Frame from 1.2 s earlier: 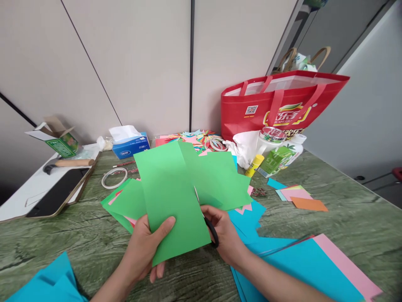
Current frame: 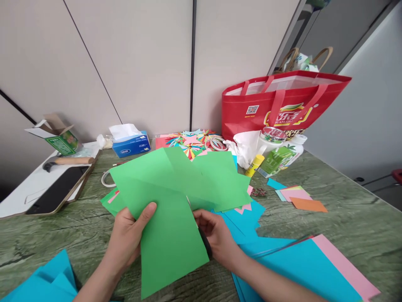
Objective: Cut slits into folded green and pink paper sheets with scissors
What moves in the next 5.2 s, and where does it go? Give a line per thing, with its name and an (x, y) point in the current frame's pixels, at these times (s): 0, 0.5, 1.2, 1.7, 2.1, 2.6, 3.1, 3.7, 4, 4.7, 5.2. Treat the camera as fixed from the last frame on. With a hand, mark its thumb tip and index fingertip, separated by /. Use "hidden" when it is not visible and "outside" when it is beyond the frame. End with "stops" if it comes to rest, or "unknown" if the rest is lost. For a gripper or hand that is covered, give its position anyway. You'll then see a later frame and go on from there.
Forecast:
black-handled scissors: (197, 221) (232, 191) (211, 203) (224, 191) (219, 194) (199, 225) (199, 228) (200, 227) stops
creased green paper sheet: (171, 210) (155, 216) (161, 225) (174, 215) (172, 207) (168, 196) (174, 203) (177, 209) stops
left hand: (158, 205)/(156, 201) (146, 203)/(143, 197) (142, 208)/(145, 200) (152, 203)/(152, 200) (150, 200)/(150, 195) (143, 196)/(141, 191) (154, 203)/(151, 200) (156, 205)/(154, 201) stops
right hand: (183, 246)/(188, 227) (218, 191)/(220, 189) (204, 208)/(203, 199) (210, 198)/(216, 187) (208, 200)/(214, 187) (190, 240)/(187, 229) (188, 247)/(185, 234) (188, 253)/(186, 232) (188, 254)/(185, 230) (188, 249)/(183, 227) (189, 245)/(184, 226)

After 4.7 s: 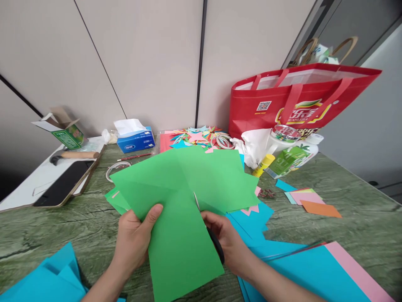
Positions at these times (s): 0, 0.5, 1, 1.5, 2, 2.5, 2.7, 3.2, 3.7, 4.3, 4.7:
left hand: (161, 204)/(159, 200) (162, 205)/(159, 201) (160, 205)/(157, 202) (160, 205)/(156, 203) (163, 204)/(158, 202) (165, 209)/(162, 206) (165, 208)/(163, 206) (165, 206)/(162, 205) (167, 208)/(166, 208) stops
right hand: (194, 250)/(188, 227) (195, 246)/(189, 226) (196, 250)/(190, 225) (195, 250)/(188, 222) (194, 246)/(189, 225) (194, 245)/(193, 227) (194, 247)/(193, 227) (191, 245)/(191, 229) (191, 244)/(192, 228) (192, 240)/(190, 228) (194, 241)/(188, 227)

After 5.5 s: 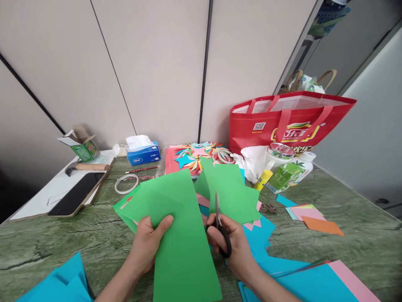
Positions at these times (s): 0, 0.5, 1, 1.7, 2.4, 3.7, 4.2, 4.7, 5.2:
black-handled scissors: (219, 226) (219, 228) (224, 222) (224, 210) (235, 200) (229, 202) (234, 201) (233, 207) (247, 198)
creased green paper sheet: (178, 231) (175, 229) (156, 210) (167, 214) (150, 210) stops
green paper half-sheet: (225, 190) (225, 190) (225, 190) (226, 191) (223, 193) (215, 194) (215, 196) (203, 212) (187, 232)
green paper half-sheet: hidden hidden hidden (239, 182) (239, 182) (239, 182) (230, 182) (214, 229) (228, 199)
left hand: (175, 218)/(175, 219) (169, 214)/(170, 214) (144, 201)/(149, 202) (164, 206)/(163, 203) (192, 231)/(196, 217) (196, 240)/(199, 222) (196, 240)/(199, 220) (178, 228)/(192, 216) (181, 223)/(183, 215)
right hand: (205, 230)/(206, 232) (205, 231)/(205, 226) (212, 222)/(213, 215) (216, 213)/(221, 205) (232, 203)/(237, 193) (226, 204)/(230, 195) (228, 201)/(231, 196) (219, 211)/(225, 201) (239, 195)/(246, 188)

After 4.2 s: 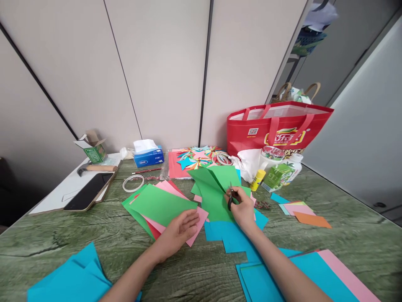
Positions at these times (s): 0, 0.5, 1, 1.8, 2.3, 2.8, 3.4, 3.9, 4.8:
black-handled scissors: (232, 196) (230, 200) (243, 194) (225, 206) (225, 207) (230, 205) (231, 205) (234, 203) (218, 224)
green paper half-sheet: (215, 191) (204, 200) (191, 216) (180, 202) (195, 226) (199, 226) (197, 229) (194, 217) (193, 212)
green paper half-sheet: (227, 178) (213, 211) (226, 193) (229, 186) stops
left hand: (198, 227)/(200, 212) (183, 213)/(195, 206) (185, 211)/(187, 206) (181, 209)/(181, 204) (188, 218)/(187, 208) (194, 220)/(191, 223) (194, 221)/(194, 223) (184, 212)/(180, 222) (180, 211)/(180, 217)
right hand: (226, 197)/(229, 192) (218, 203)/(223, 195) (236, 192)/(242, 185) (211, 212)/(215, 194) (211, 211)/(212, 197) (217, 205)/(223, 193) (215, 208)/(221, 198) (223, 199)/(223, 195) (201, 238)/(197, 214)

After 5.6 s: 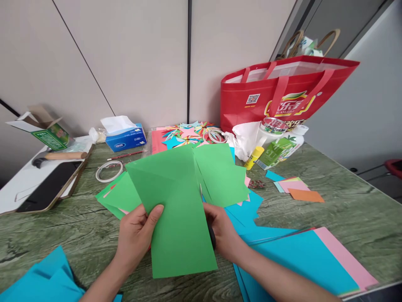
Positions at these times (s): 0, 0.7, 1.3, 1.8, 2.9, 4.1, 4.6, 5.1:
black-handled scissors: (207, 218) (209, 218) (209, 218) (210, 214) (206, 222) (218, 202) (221, 202) (218, 200)
green paper half-sheet: (176, 211) (178, 214) (178, 214) (176, 217) (173, 218) (162, 221) (164, 209) (168, 207)
left hand: (162, 209)/(156, 224) (165, 210)/(165, 214) (164, 210)/(163, 215) (165, 209)/(165, 212) (166, 207)/(164, 212) (141, 216)/(151, 216) (142, 211)/(158, 208) (138, 201)/(118, 178)
right hand: (186, 229)/(181, 216) (186, 237)/(182, 208) (187, 228)/(183, 215) (189, 222)/(193, 221) (184, 239)/(181, 212) (216, 204)/(201, 195) (203, 213)/(203, 192) (200, 207)/(203, 188)

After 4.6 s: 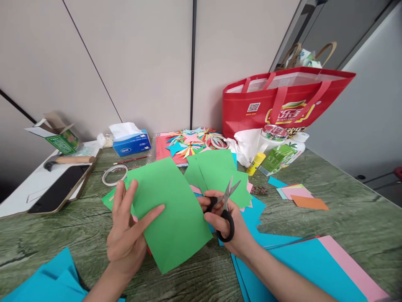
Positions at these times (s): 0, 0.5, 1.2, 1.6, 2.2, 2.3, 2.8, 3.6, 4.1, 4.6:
black-handled scissors: (224, 206) (221, 205) (223, 209) (223, 207) (216, 206) (216, 207) (203, 222) (200, 229) stops
green paper half-sheet: (170, 212) (173, 210) (171, 186) (175, 190) (170, 176) (168, 179) (134, 163) (144, 159) (145, 163) (146, 168)
left hand: (148, 214)/(164, 210) (145, 204)/(127, 182) (171, 214)/(164, 190) (174, 216)/(169, 198) (175, 215)/(176, 217) (177, 214)/(176, 233) (159, 209)/(168, 226) (164, 215)/(169, 238) stops
right hand: (207, 217)/(207, 197) (204, 211)/(207, 193) (206, 208)/(210, 193) (207, 205)/(212, 192) (199, 209)/(205, 195) (199, 209)/(206, 194) (193, 238)/(186, 217) (189, 241)/(190, 233) (187, 240)/(191, 233) (186, 241)/(194, 238)

